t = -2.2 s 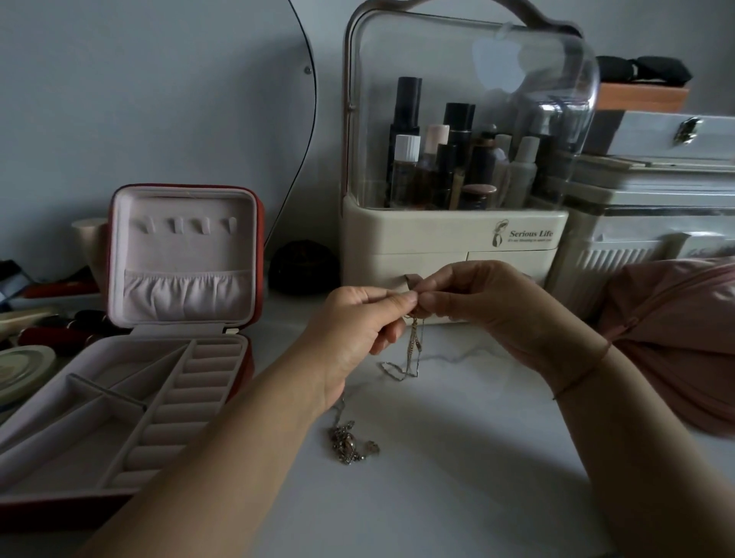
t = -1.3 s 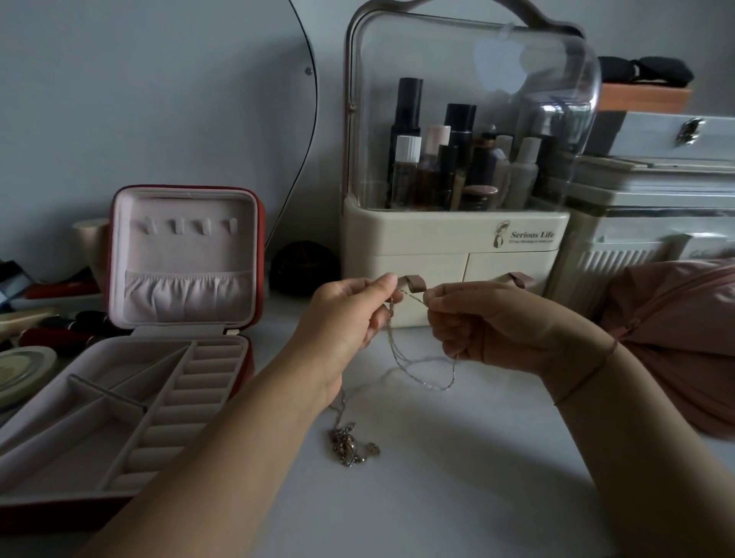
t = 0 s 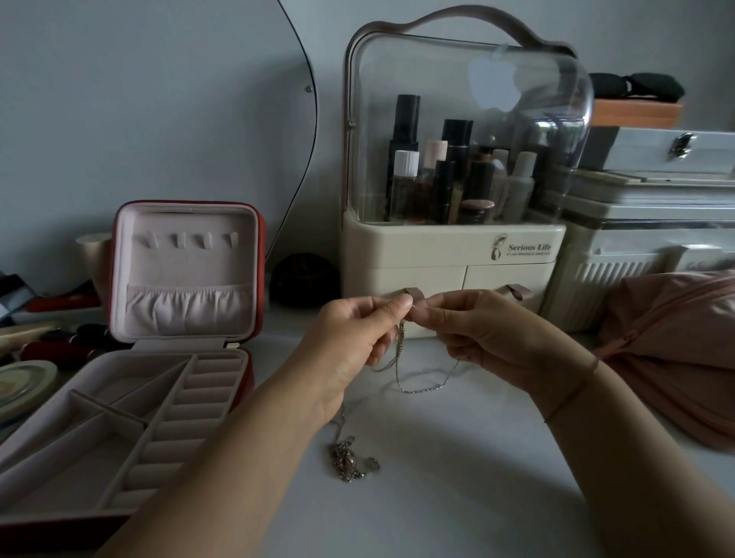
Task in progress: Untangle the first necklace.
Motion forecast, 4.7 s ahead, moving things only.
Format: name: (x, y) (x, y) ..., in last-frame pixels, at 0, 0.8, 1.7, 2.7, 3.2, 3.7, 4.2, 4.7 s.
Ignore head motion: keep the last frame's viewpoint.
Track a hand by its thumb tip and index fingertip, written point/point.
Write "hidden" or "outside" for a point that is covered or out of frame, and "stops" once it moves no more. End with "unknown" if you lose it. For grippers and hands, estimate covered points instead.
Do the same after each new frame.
thin chain necklace: (401, 351) (408, 348) (411, 287) (397, 307) (391, 330) (394, 322) (385, 359) (401, 362)
left hand: (410, 295)/(409, 319) (404, 298)/(409, 317) (373, 266)/(360, 292) (353, 262)/(374, 270) (366, 259)/(385, 261) (364, 278)/(379, 287) (377, 288)/(397, 276) (382, 279)/(424, 294)
right hand: (416, 321)/(407, 322) (416, 312)/(408, 313) (475, 278)/(474, 277) (448, 283)/(451, 278) (431, 302)/(428, 323) (481, 251)/(495, 273) (412, 325)/(414, 329) (397, 345)/(393, 305)

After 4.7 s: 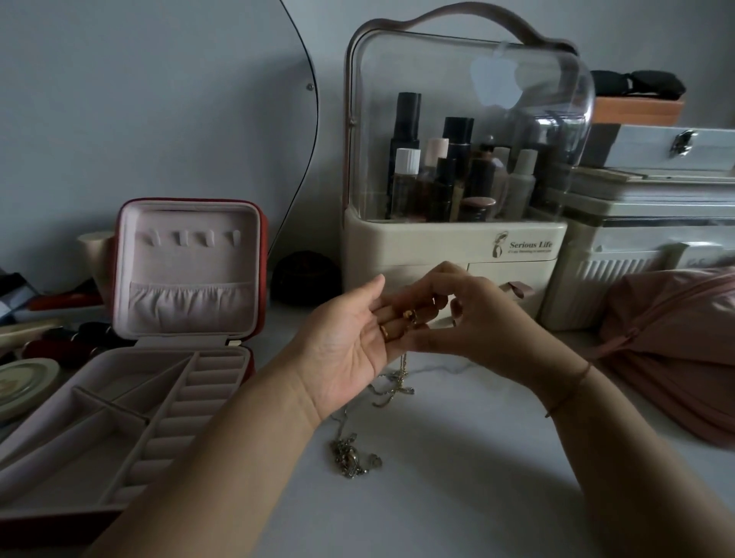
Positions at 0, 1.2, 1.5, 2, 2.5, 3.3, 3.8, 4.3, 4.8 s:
thin chain necklace: (403, 359) (405, 360) (407, 350) (406, 344) (418, 343) (415, 342) (400, 345) (398, 337) (419, 330)
left hand: (385, 276)/(426, 291) (414, 304)/(422, 305) (423, 318)/(429, 314) (413, 302)/(419, 302) (424, 298)/(421, 318) (419, 299)/(431, 297) (413, 297)/(421, 302) (400, 303)/(416, 304) (393, 301)/(398, 305)
right hand: (399, 342)/(395, 302) (413, 312)/(408, 320) (433, 288)/(427, 298) (431, 297)/(417, 300) (443, 279)/(432, 293) (412, 274)/(421, 293) (420, 300)/(404, 307) (420, 284)/(406, 296) (422, 270)/(430, 282)

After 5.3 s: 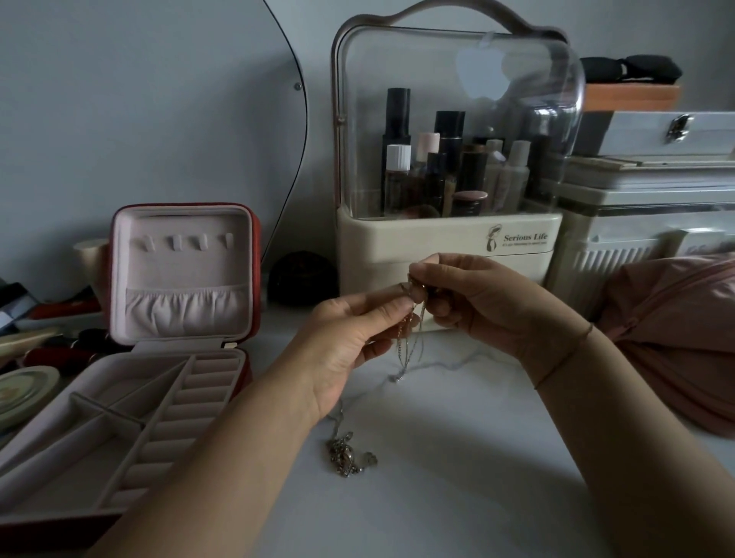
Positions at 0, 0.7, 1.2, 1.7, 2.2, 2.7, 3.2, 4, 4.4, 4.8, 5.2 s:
thin chain necklace: (409, 331) (395, 329) (397, 338) (401, 331) (405, 331) (410, 325) (403, 323) (409, 315) (400, 331) (402, 337) (392, 339)
left hand: (412, 305)/(417, 296) (389, 294)/(394, 295) (388, 288)/(390, 290) (402, 300)/(404, 293) (403, 298)/(412, 299) (386, 290)/(387, 301) (381, 277)/(393, 286) (370, 289)/(378, 303) (395, 292)/(398, 294) (408, 296)/(413, 289) (396, 290)/(401, 292)
right hand: (412, 273)/(413, 283) (410, 268)/(398, 282) (409, 266)/(404, 280) (413, 263)/(407, 279) (415, 257)/(421, 272) (417, 260)/(417, 276) (409, 277)/(402, 297) (440, 251)/(432, 263) (420, 269)/(406, 280) (411, 275)/(404, 286) (402, 303)/(393, 298)

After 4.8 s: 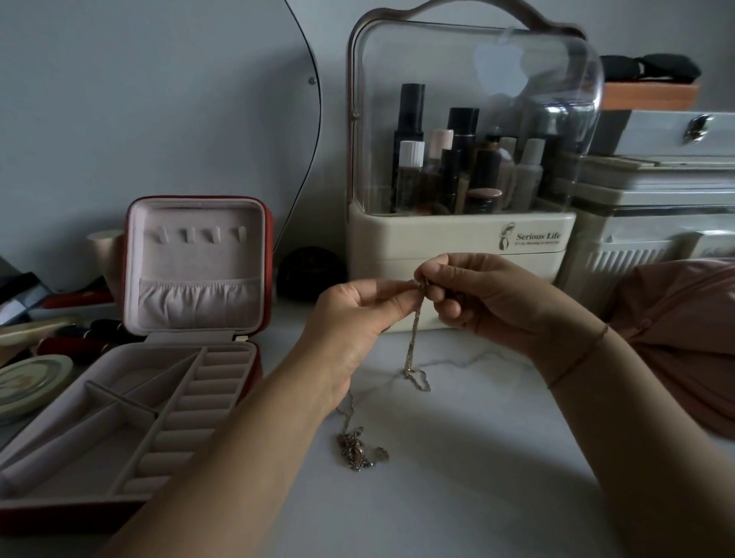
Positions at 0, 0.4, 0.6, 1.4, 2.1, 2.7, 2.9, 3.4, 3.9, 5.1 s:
thin chain necklace: (415, 334) (404, 335) (412, 337) (426, 308) (416, 333) (416, 332) (414, 337) (415, 338) (416, 339) (410, 333)
left hand: (421, 292)/(426, 285) (409, 286)/(414, 288) (408, 284)/(417, 291) (365, 265)/(365, 295) (424, 289)/(428, 291) (413, 295)/(422, 298) (427, 300)/(432, 299) (426, 306)/(422, 315) (421, 317)/(421, 322) (413, 301)/(414, 302)
right hand: (425, 271)/(417, 282) (415, 299)/(405, 294) (418, 293)/(411, 296) (446, 249)/(449, 259) (426, 278)/(410, 288) (427, 275)/(413, 283) (425, 272)/(411, 276) (426, 270)/(411, 278) (422, 271)/(409, 278) (425, 283)/(420, 286)

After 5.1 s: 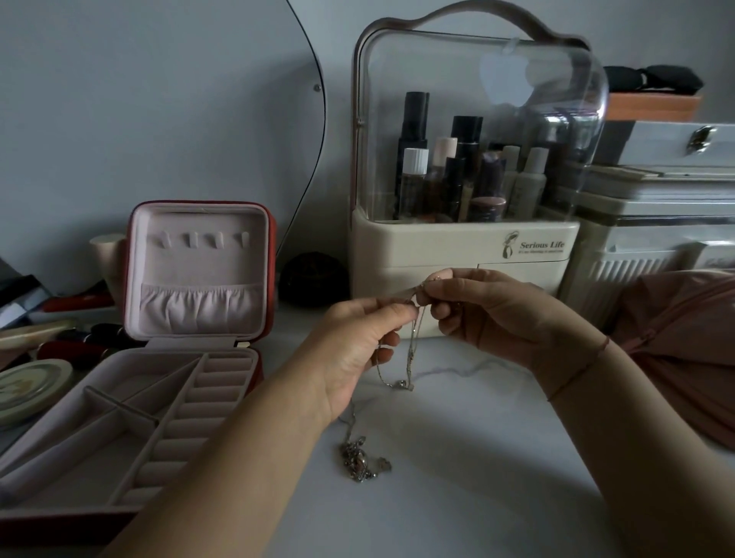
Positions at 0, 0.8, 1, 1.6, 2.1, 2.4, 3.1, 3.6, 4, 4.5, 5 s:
thin chain necklace: (413, 342) (418, 316) (417, 315) (438, 314) (432, 343) (396, 366) (415, 351) (409, 348) (407, 349) (407, 352) (439, 324)
left hand: (416, 309)/(417, 310) (388, 278)/(376, 289) (385, 313)/(367, 298) (386, 317)/(391, 314) (414, 288)/(426, 301) (425, 304)/(427, 316) (426, 315)/(429, 317) (416, 302)/(419, 304) (411, 305)/(415, 302) (423, 304)/(428, 305) (395, 300)/(401, 301)
right hand: (429, 291)/(424, 294) (435, 292)/(442, 311) (449, 270)/(457, 288) (470, 244)/(454, 248) (439, 276)/(419, 277) (432, 301)/(418, 290) (432, 298)/(420, 279) (428, 305)/(418, 300) (428, 302)/(416, 297) (425, 298)/(419, 293) (466, 239)/(464, 243)

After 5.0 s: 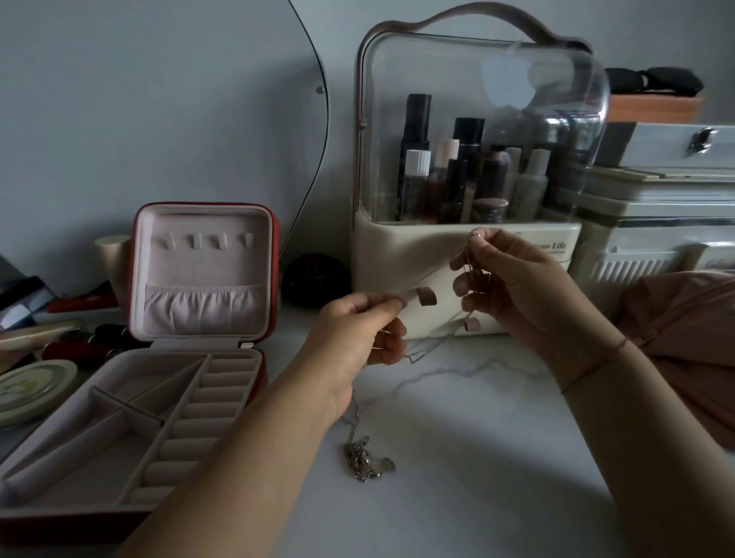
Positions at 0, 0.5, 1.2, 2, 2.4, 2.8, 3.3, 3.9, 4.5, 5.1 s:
thin chain necklace: (442, 324) (430, 319) (423, 342) (409, 339) (401, 346) (420, 338) (404, 341) (410, 343) (425, 340) (428, 315)
left hand: (398, 301)/(404, 302) (380, 292)/(385, 293) (411, 287)/(416, 295) (414, 297)/(417, 298) (419, 316)/(416, 305) (420, 304)/(424, 300) (417, 298)/(421, 300) (413, 294)/(418, 304) (403, 284)/(409, 290) (388, 298)/(384, 302)
right hand: (469, 240)/(467, 245) (461, 250)/(458, 252) (432, 276)/(423, 282) (425, 287)/(415, 279) (426, 291)/(418, 279) (438, 270)/(428, 269) (430, 284)/(419, 281) (428, 298)/(426, 293) (425, 290)/(429, 293) (458, 259)/(458, 262)

